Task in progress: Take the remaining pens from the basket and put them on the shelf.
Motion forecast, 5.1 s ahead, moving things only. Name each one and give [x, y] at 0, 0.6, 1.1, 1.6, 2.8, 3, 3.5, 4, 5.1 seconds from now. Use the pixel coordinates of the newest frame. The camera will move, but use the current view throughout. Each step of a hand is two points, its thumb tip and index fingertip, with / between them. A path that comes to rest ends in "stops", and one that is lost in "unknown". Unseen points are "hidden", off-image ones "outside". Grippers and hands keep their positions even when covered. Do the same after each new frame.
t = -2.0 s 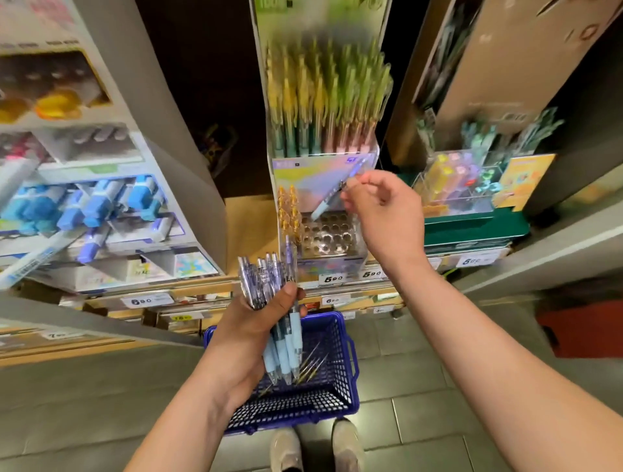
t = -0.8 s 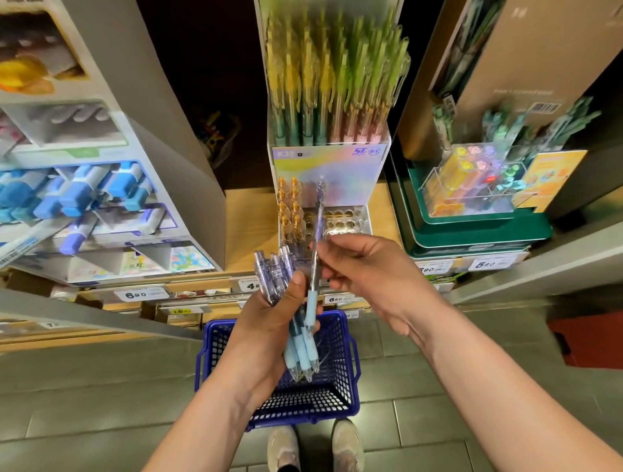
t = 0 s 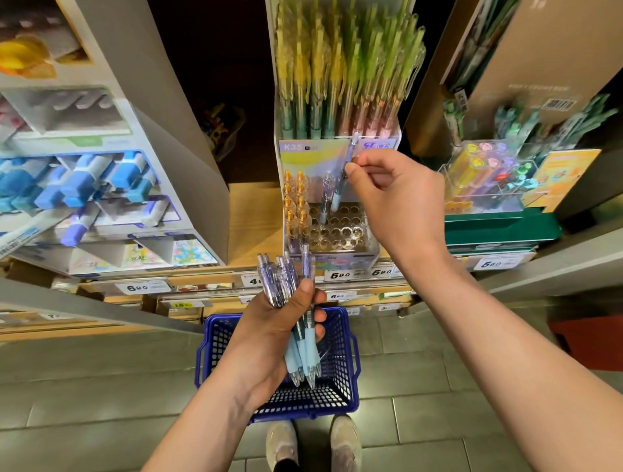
bunch of blue-grip pens: [295, 316] [295, 300] [295, 300] [290, 309] [298, 302] [301, 303] [298, 316] [303, 316] [298, 313]
blue-grip pen: [345, 173] [339, 187] stops
blue-grip pen: hidden hidden [322, 268] [343, 184] [326, 202] stops
blue-grip pen: hidden hidden hidden hidden [329, 270] [346, 243] [368, 175] [337, 204] [338, 199]
left hand: [313, 287]/[321, 290] [310, 270]/[321, 272] [310, 263]/[323, 271] [310, 278]/[312, 272] [315, 264]/[330, 260] [316, 262]/[326, 268] [302, 276]/[321, 279] [311, 288]/[326, 281] [300, 270]/[318, 266]
right hand: [352, 164]/[351, 160] [336, 196]/[344, 208] [334, 232]/[328, 230] [353, 178]/[358, 169] [332, 240]/[331, 237] [359, 220]/[355, 216] [377, 168]/[384, 159] [339, 206]/[341, 203] [354, 189]/[364, 177]

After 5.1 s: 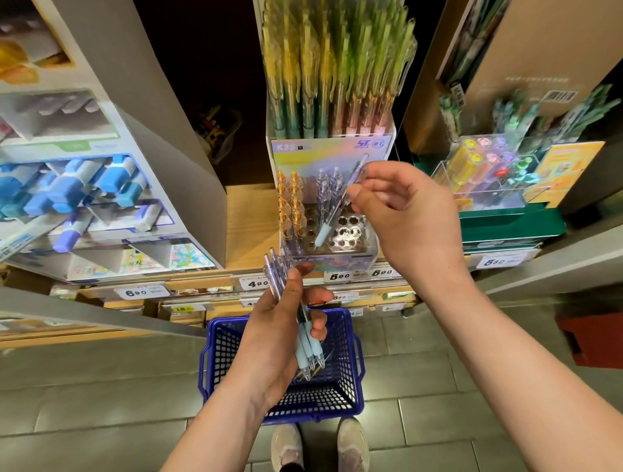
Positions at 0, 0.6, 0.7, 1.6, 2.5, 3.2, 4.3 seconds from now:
bunch of blue-grip pens: [297, 315] [297, 311] [298, 312] [303, 312] [307, 314] [295, 312] [311, 300]
blue-grip pen: [341, 201] [326, 218] stops
blue-grip pen: hidden hidden hidden [312, 296] [337, 221] [336, 214] [336, 214]
blue-grip pen: hidden hidden hidden hidden hidden [328, 251] [325, 234]
left hand: [298, 271]/[317, 267] [299, 280]/[311, 272] [298, 279]/[313, 277] [307, 288]/[327, 278] [315, 292]/[315, 286] [302, 285]/[316, 276] [316, 299]/[319, 283]
right hand: [351, 188]/[360, 175] [329, 212]/[332, 201] [328, 217]/[329, 208] [317, 267]/[312, 260] [338, 217]/[342, 212] [347, 227]/[339, 214] [333, 238]/[334, 234]

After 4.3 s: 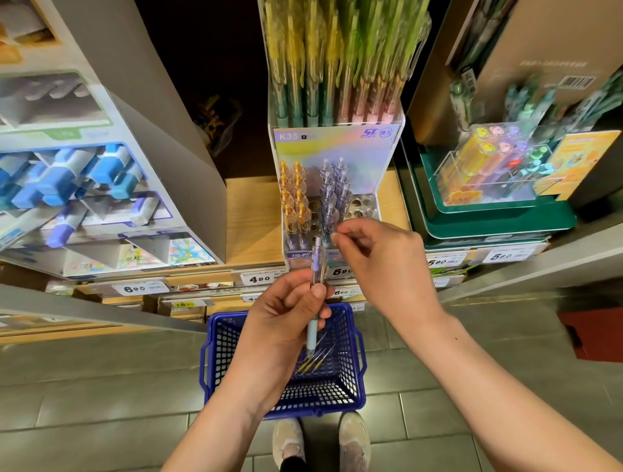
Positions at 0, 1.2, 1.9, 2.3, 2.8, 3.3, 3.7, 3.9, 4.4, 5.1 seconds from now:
yellow-grip pen: hidden hidden hidden hidden hidden [290, 351] [290, 351] [289, 349] [253, 371] hidden
yellow-grip pen: hidden hidden hidden [276, 373] [276, 373] [276, 373] [276, 373] [276, 373] [276, 373] [258, 371]
left hand: [320, 295]/[322, 279] [307, 279]/[305, 266] [305, 272]/[312, 271] [269, 313]/[282, 307] [266, 374]/[271, 370] [277, 357]/[279, 361] [264, 347]/[263, 351] [259, 356]/[259, 362] [251, 348]/[255, 352] [244, 349]/[252, 353]
right hand: [337, 232]/[338, 228] [347, 220]/[349, 209] [356, 235]/[357, 230] [323, 313]/[317, 295] [296, 371]/[293, 362] [304, 375]/[301, 366] [301, 343]/[298, 338] [300, 341]/[298, 339] [254, 370]/[253, 370] [268, 357]/[267, 356]

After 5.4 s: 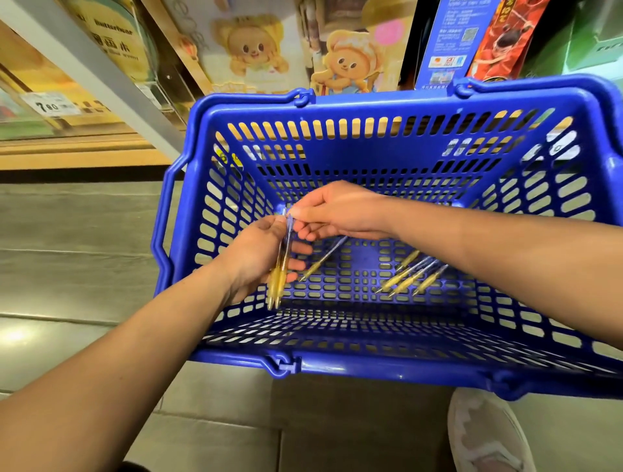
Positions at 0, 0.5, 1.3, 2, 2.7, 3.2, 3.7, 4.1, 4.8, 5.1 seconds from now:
bunch of yellow-grip pens: [275, 265] [254, 258] [259, 259] [255, 257] [260, 244] [310, 234] [311, 237] [310, 235] [314, 233] [320, 230]
yellow-grip pen: [323, 259] [325, 258] [276, 258] hidden hidden hidden hidden hidden hidden hidden
yellow-grip pen: [273, 276] [273, 276] hidden hidden [286, 240] [324, 246] hidden hidden hidden hidden
yellow-grip pen: [413, 256] [413, 256] [413, 256] [413, 256] [413, 256] [413, 256] [413, 256] [415, 254] [331, 223] [334, 226]
left hand: [285, 216]/[303, 234] [274, 228]/[277, 234] [275, 225]/[287, 230] [265, 223]/[270, 224] [269, 217]/[275, 217] [319, 207]/[322, 217] [320, 211]/[320, 214] [338, 207]/[327, 214] [324, 199]/[323, 212] [334, 200]/[333, 213]
right hand: [293, 214]/[289, 224] [349, 242]/[336, 235] [271, 212]/[282, 233] [291, 264]/[285, 256] [289, 234]/[292, 242] [314, 230]/[322, 239] [407, 239]/[411, 245] [418, 242]/[419, 246] [325, 223]/[330, 240] [330, 222]/[341, 245]

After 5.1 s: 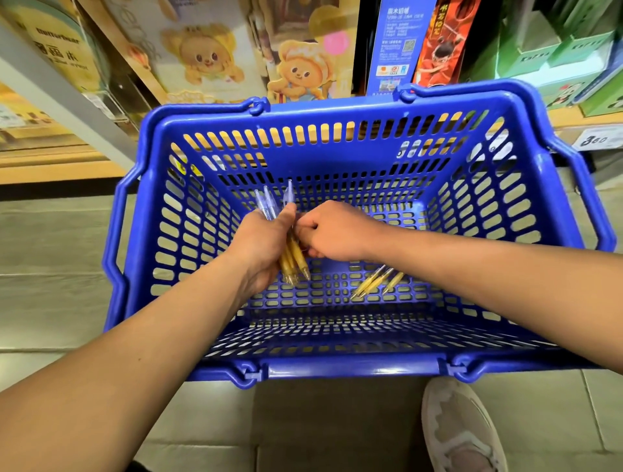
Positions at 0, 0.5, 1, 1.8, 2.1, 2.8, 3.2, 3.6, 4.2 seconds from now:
bunch of yellow-grip pens: [283, 235] [271, 239] [270, 238] [278, 244] [275, 245] [283, 246] [282, 240] [276, 237] [279, 232]
yellow-grip pen: [370, 280] [370, 280] [347, 272] hidden hidden hidden hidden hidden hidden
yellow-grip pen: [379, 280] [379, 280] [379, 280] [379, 280] [374, 267] [298, 240] hidden hidden hidden
yellow-grip pen: [396, 279] [396, 279] [396, 279] [396, 279] [396, 279] [396, 279] [396, 279] [403, 275] [326, 242]
left hand: [295, 204]/[296, 217] [291, 209]/[286, 221] [290, 223]/[296, 232] [304, 224]/[300, 233] [301, 222]/[297, 232] [304, 219]/[311, 231] [312, 223]/[306, 232] [308, 223]/[300, 236] [310, 206]/[311, 219]
right hand: [292, 226]/[304, 249] [377, 239]/[392, 239] [343, 234]/[350, 242] [373, 246]/[362, 240] [400, 244]/[390, 240] [293, 202]/[303, 218] [375, 233]/[395, 242] [404, 251]/[415, 262] [317, 219]/[312, 225]

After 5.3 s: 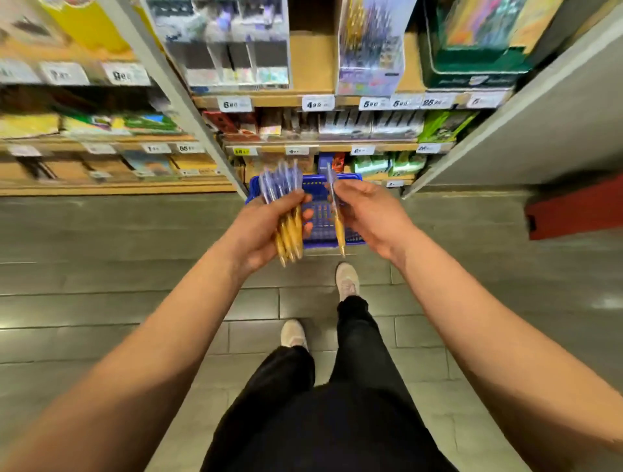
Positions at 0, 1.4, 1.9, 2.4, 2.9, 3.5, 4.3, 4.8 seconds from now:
bunch of yellow-grip pens: [284, 212] [367, 89] [371, 81] [378, 90] [381, 93] [369, 99] [373, 102] [377, 100]
yellow-grip pen: [336, 210] [404, 79] outside [399, 16] [398, 21] stops
yellow-grip pen: hidden hidden hidden [394, 79] [397, 81] [398, 66] [409, 17] [405, 24]
left hand: [303, 195]/[309, 198] [386, 68]/[387, 74] [385, 70]/[387, 73] [392, 74]/[391, 79] [394, 76]/[395, 78] [386, 80]/[384, 86] [387, 81]/[386, 87] [391, 79]/[389, 84]
right hand: [333, 185]/[322, 193] [409, 59]/[405, 58] outside [404, 10]/[403, 11] [403, 31]/[401, 46] [406, 45]/[404, 46] [413, 15]/[414, 15] [408, 34]/[407, 45]

